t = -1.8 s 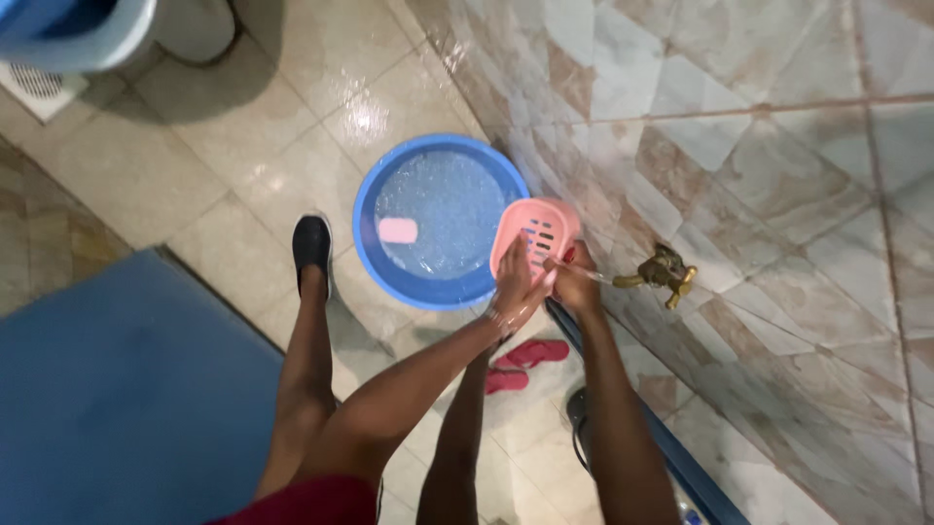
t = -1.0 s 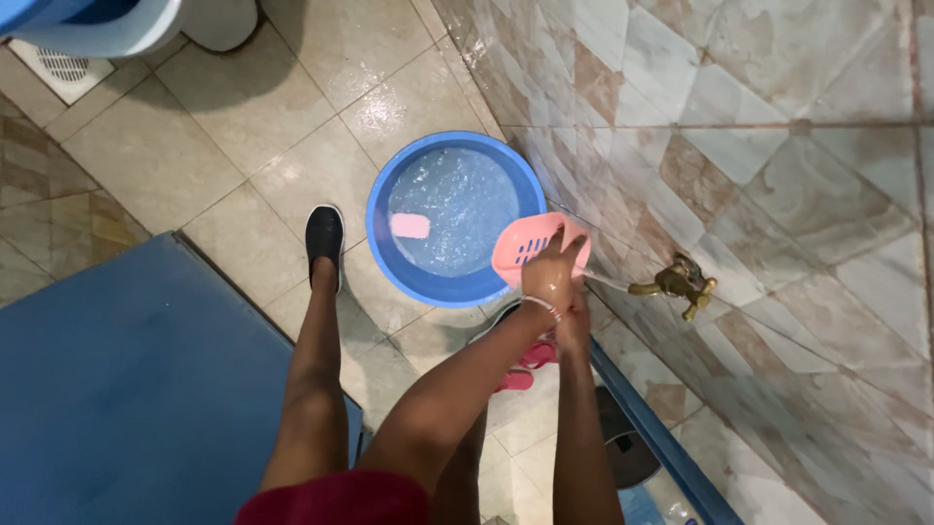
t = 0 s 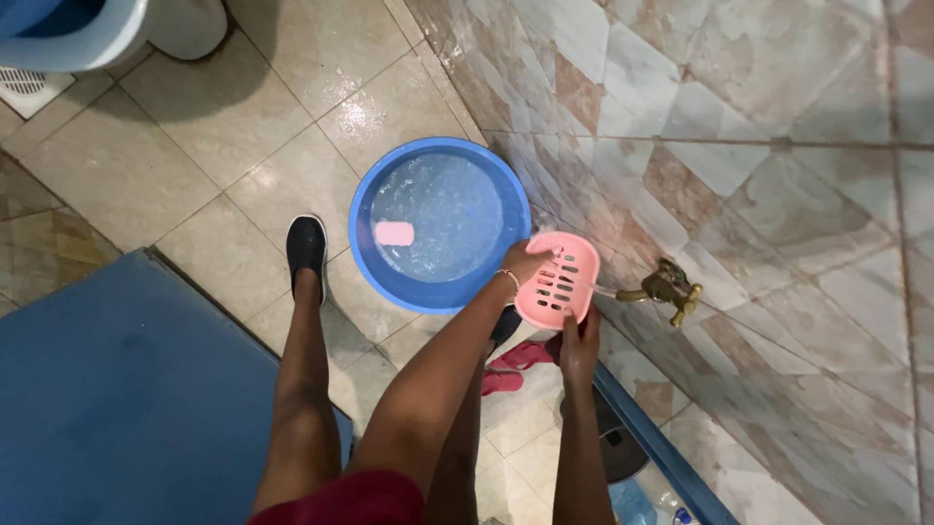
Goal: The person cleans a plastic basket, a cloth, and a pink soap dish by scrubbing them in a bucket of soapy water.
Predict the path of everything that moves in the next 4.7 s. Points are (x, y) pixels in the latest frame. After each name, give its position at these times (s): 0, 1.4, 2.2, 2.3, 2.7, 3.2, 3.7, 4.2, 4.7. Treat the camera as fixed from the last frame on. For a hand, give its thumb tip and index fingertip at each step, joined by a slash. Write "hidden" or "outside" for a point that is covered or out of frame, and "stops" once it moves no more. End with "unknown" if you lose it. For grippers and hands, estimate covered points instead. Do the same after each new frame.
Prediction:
pink slotted soap dish: (558, 279) (551, 238) (539, 233) (547, 245) (519, 256) (480, 257) (454, 257) (453, 266) (448, 214)
dark red scouring pad: (556, 347) (582, 270) (603, 338) (640, 339) (673, 324) (687, 296) (709, 329) (730, 320) (678, 307)
brass tap: (667, 289) (667, 289) (667, 289) (667, 289) (662, 269) (668, 282) (684, 289) (688, 286) (687, 272)
left hand: (552, 248)/(534, 229) (536, 239)/(538, 225) (540, 259)/(522, 251) (542, 270)/(525, 261) (523, 281)/(498, 260) (489, 267)/(467, 283) (451, 254)/(440, 271) (453, 273)/(439, 275) (450, 241)/(459, 211)
right hand: (570, 310)/(574, 301) (624, 251)/(606, 241) (662, 323)/(614, 324) (702, 324)/(664, 320) (682, 264)/(661, 318) (681, 277)/(672, 281) (703, 301)/(683, 303) (715, 291)/(709, 296) (711, 304)/(697, 294)

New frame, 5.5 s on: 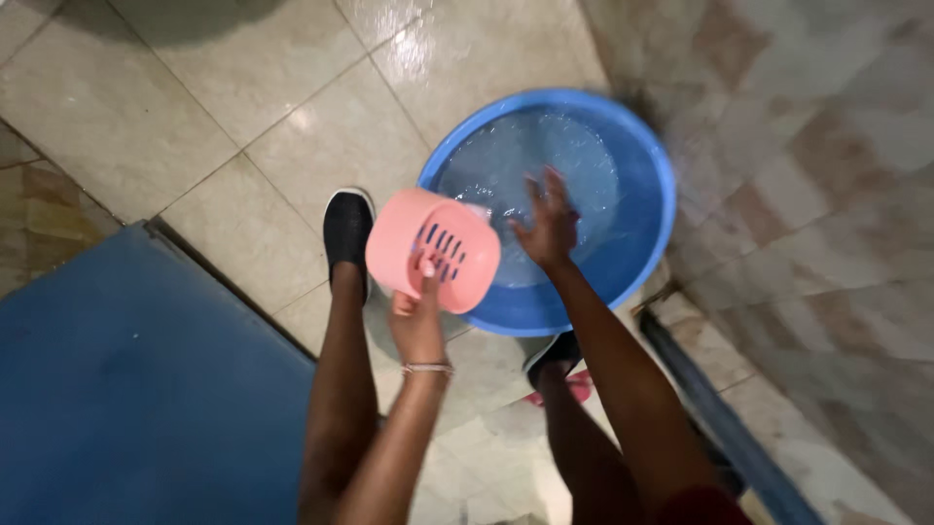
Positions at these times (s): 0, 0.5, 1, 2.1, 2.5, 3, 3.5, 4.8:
pink slotted soap dish: (435, 251) (441, 253) (435, 251) (423, 244) (416, 240) (401, 237) (384, 235) hidden
pale pink soap bar: (479, 213) hidden hidden (517, 120) (491, 215) (465, 164) (519, 194) outside
dark red scouring pad: (656, 285) (531, 201) stops
left hand: (428, 268)/(428, 254) (435, 273)/(445, 268) (429, 269)/(438, 265) (432, 268)/(443, 265) (421, 265)/(429, 260) (420, 265)/(430, 259) (412, 259)/(413, 273) outside
right hand: (514, 219)/(529, 182) (481, 235)/(473, 207) (490, 235)/(493, 205) (533, 157)/(504, 131) (504, 230)/(493, 207) (471, 175)/(483, 151) (525, 198)/(524, 164) outside

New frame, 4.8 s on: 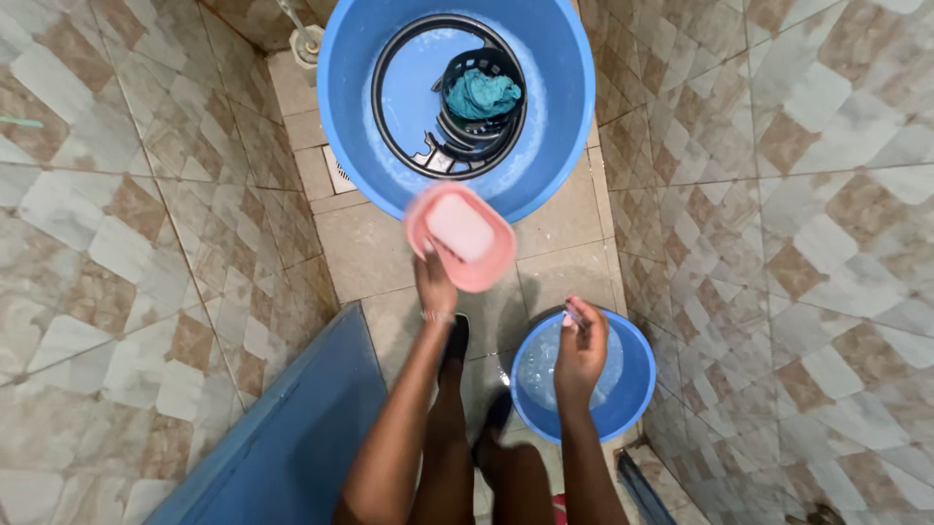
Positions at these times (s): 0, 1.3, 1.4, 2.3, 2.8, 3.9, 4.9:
pink slotted soap dish: (461, 236) (435, 210) (435, 210) (435, 210) (435, 210) (435, 210) hidden
pale pink soap bar: (460, 229) (438, 206) (438, 206) (438, 206) (438, 206) (438, 206) hidden
beige cloth: hidden hidden hidden (534, 276) (571, 370) (561, 404) (561, 336)
left hand: (428, 244)/(443, 243) (485, 281)/(487, 265) (564, 337)/(578, 335) (584, 322)/(570, 301) (575, 365)/(566, 348) (470, 374)/(478, 374) (525, 394)/(532, 395)
right hand: (569, 322)/(574, 303) (602, 338)/(597, 327) (595, 351)/(590, 343) (529, 279)/(536, 266) (556, 390)/(575, 369) (633, 433)/(631, 421) (574, 347)/(592, 345)

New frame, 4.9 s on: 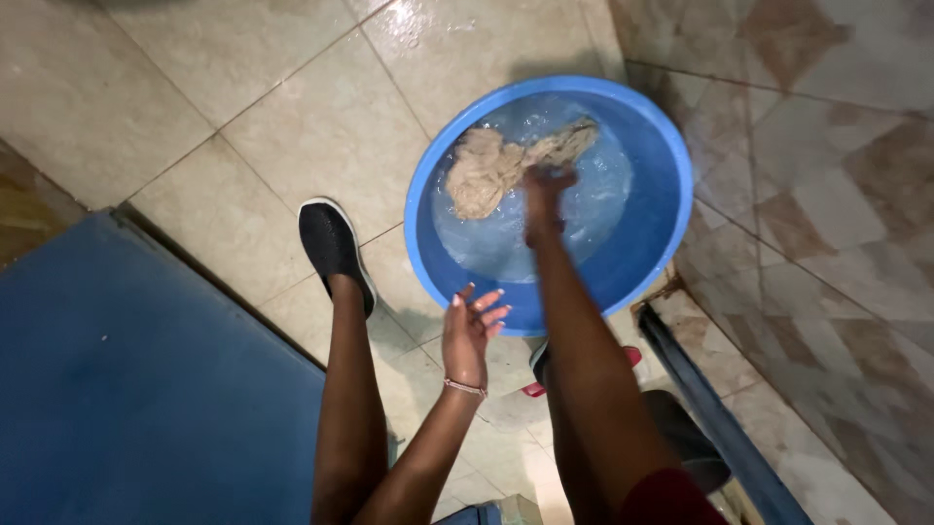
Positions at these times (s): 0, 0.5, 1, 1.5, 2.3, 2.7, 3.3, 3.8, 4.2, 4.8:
beige cloth: (504, 163) (506, 187) (530, 282) (537, 261) (525, 240) (554, 142) (534, 214) (530, 228) (530, 222) (515, 232)
left hand: (458, 297)/(477, 286) (480, 299)/(494, 292) (492, 281)/(505, 280) (470, 281)/(471, 279) (535, 242)/(534, 242) (503, 199)/(496, 184) (502, 197)/(520, 194) (518, 207)/(546, 209) (514, 213)/(517, 200) (503, 187)/(521, 195)
right hand: (528, 171)/(552, 154) (511, 226)/(513, 223) (603, 306)/(569, 275) (601, 302)/(594, 277) (537, 203)/(534, 205) (589, 177)/(609, 161) (580, 245)/(585, 224) (518, 274)/(513, 280) (546, 183)/(545, 178) (548, 244)/(534, 234)

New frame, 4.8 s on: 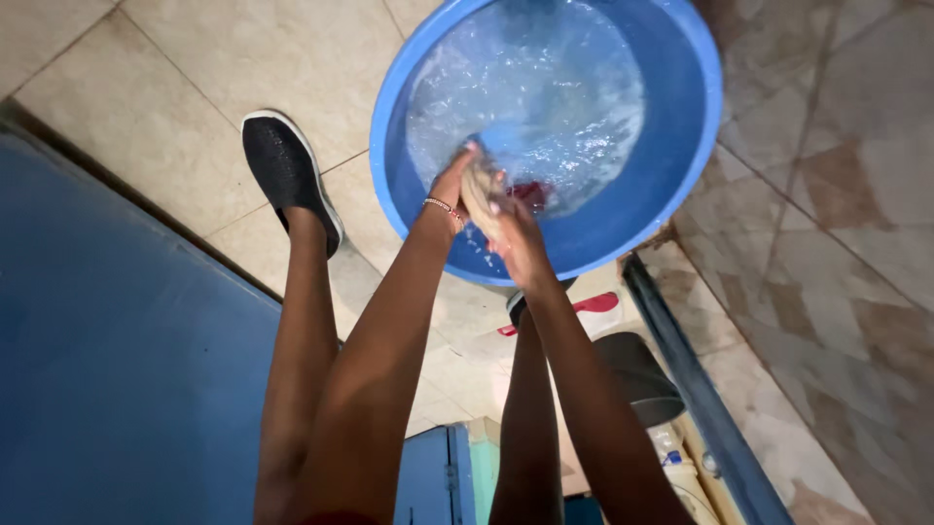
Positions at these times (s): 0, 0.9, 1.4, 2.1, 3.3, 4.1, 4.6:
beige cloth: (483, 195) (516, 340) (547, 350) (468, 296) outside outside hidden
left hand: (467, 145)/(487, 156) (491, 313)/(575, 284) (583, 340)/(611, 325) (475, 253)/(482, 264) outside unknown
right hand: (518, 206)/(503, 198) (527, 380)/(486, 358) (537, 369)/(516, 376) (447, 312)/(455, 305) outside unknown

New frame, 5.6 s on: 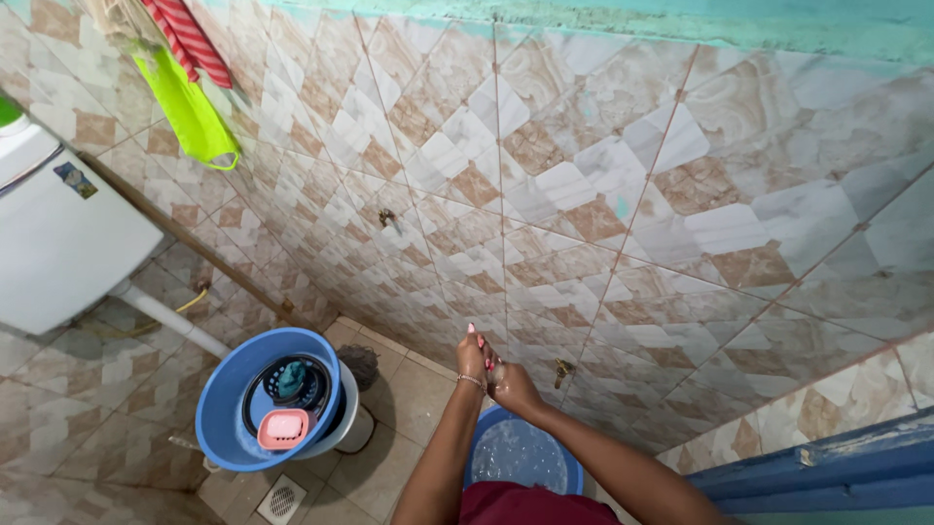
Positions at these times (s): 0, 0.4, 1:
right hand: (486, 382)/(490, 377) (490, 376)/(497, 355) (485, 375)/(488, 366)

